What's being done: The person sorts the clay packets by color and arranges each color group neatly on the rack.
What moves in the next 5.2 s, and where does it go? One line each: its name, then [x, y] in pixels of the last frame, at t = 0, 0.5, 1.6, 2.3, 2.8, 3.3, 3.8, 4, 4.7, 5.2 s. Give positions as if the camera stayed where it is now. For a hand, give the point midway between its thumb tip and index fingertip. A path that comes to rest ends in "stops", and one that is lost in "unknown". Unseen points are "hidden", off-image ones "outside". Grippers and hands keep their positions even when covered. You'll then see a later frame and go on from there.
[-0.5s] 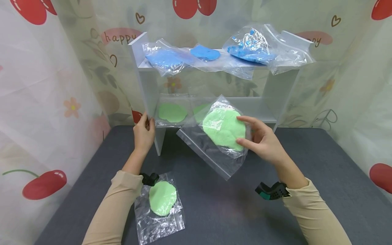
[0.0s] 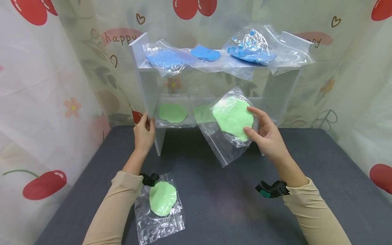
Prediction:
large green clay packet: [233, 118] [242, 109] [255, 102] [244, 106] [238, 108] [236, 110] stops
right hand: [244, 119] [253, 113] [263, 108] [253, 107] [245, 109] [238, 113] [235, 113] [235, 112] [240, 112] [242, 118]

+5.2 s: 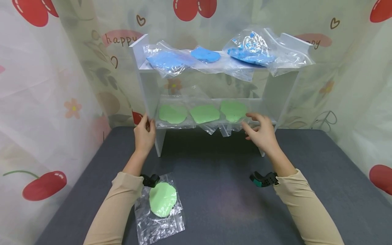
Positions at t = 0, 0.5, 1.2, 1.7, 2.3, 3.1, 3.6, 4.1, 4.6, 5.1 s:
round green clay packet: [163, 199] [163, 199] [163, 199] [163, 199] [163, 199] [163, 199] [163, 199] [168, 194] [173, 192] [182, 181]
right hand: [242, 119] [238, 128] [218, 153] [199, 173] [183, 186] [172, 193] [170, 195] [177, 192] [182, 190] [190, 180]

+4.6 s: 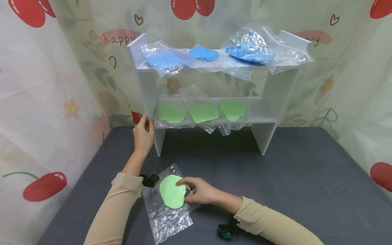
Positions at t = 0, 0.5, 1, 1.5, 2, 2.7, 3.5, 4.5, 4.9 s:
round green clay packet: [173, 191] [181, 180] [192, 169] [198, 165] [203, 159] [223, 141] [244, 125] [285, 112] [277, 111]
right hand: [182, 190] [190, 180] [200, 172] [207, 169] [214, 164] [232, 149] [251, 135] [286, 128] [278, 122]

